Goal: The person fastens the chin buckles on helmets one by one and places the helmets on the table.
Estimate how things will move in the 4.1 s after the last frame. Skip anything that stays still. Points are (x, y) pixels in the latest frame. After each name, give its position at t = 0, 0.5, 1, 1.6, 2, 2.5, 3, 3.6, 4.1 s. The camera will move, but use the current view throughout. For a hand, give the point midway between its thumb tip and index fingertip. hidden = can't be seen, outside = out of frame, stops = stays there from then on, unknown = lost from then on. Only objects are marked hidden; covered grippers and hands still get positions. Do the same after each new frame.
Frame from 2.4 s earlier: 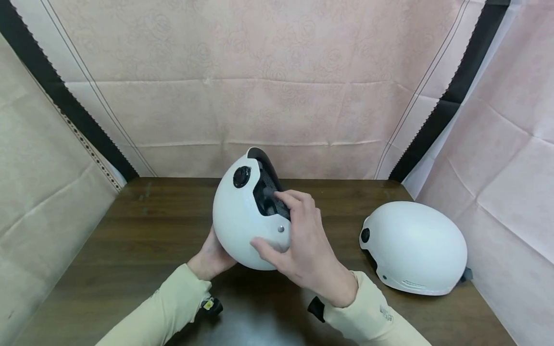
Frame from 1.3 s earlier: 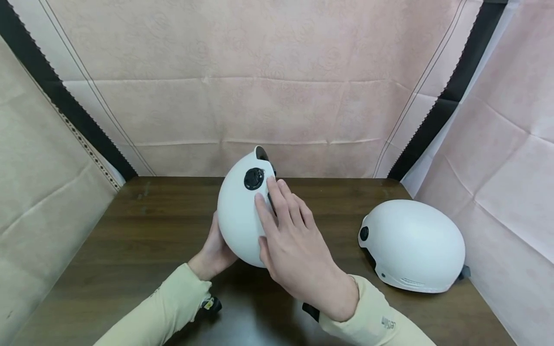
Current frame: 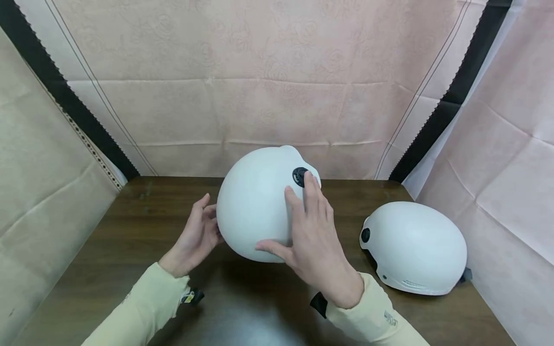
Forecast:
white helmet: (267, 205) (256, 202) (239, 206) (220, 213) (210, 218) (199, 222) (190, 224) (190, 224) (194, 229)
left hand: (217, 200) (205, 194) (189, 190) (174, 193) (168, 196) unknown
right hand: (271, 220) (273, 212) (266, 209) (248, 211) (239, 215) (227, 218) (218, 218) (218, 217) (221, 222)

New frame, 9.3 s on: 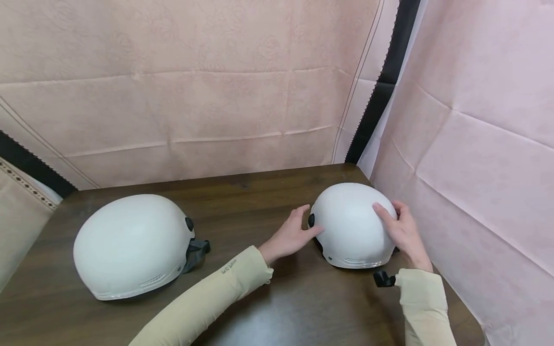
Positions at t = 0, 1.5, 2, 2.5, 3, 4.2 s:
white helmet: (353, 226) (338, 226) (336, 227) (335, 224) (334, 219) (334, 207)
left hand: (314, 216) (308, 212) (309, 214) (305, 212) (300, 206) (299, 205)
right hand: (382, 203) (371, 207) (370, 211) (368, 203) (366, 196) (350, 194)

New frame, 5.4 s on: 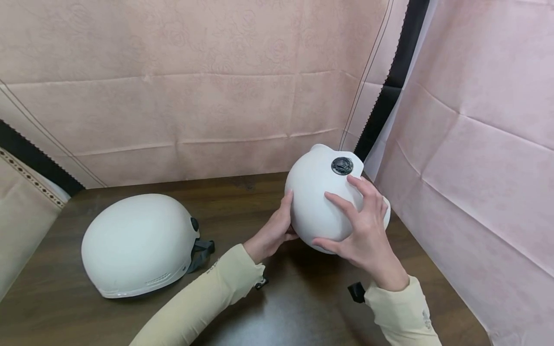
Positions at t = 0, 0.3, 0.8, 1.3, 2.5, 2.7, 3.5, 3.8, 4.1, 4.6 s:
white helmet: (333, 200) (331, 199) (325, 203) (323, 208) (321, 212) (322, 212) (321, 214) (319, 216) (315, 219) (309, 223)
left hand: (293, 191) (294, 194) (289, 194) (287, 187) (284, 193) (282, 190) (275, 188) (274, 192) (273, 196) (267, 198)
right hand: (319, 219) (312, 224) (305, 231) (303, 236) (291, 237) (291, 237) (289, 242) (287, 243) (282, 248) (272, 255)

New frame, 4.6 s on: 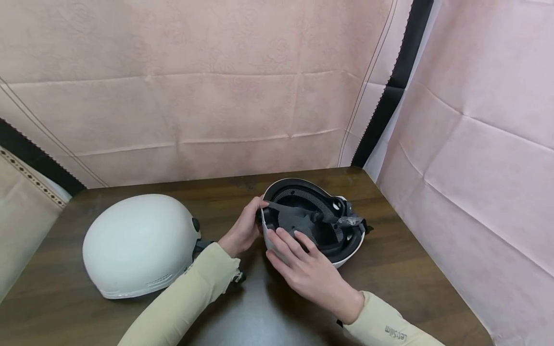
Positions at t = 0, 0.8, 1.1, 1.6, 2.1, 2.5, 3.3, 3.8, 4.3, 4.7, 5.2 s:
white helmet: (312, 225) (302, 230) stops
left hand: (269, 199) (263, 202) (261, 200) (266, 182) (319, 207) (328, 220) (325, 221) (333, 211) (319, 196) (303, 180) (299, 177)
right hand: (274, 257) (269, 267) (284, 256) (357, 208) (369, 222) (360, 238) (355, 220) (333, 207) (338, 198) (362, 212) (351, 234)

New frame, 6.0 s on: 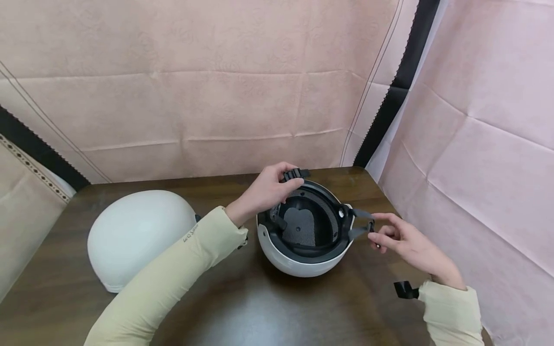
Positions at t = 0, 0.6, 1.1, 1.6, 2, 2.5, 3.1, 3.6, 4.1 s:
left hand: (300, 178) (303, 179) (309, 187) (314, 195) (316, 198) (316, 201) stops
right hand: (369, 228) (370, 204) (347, 199) (331, 201) (329, 203) (325, 207) (320, 211) (323, 206) (325, 201)

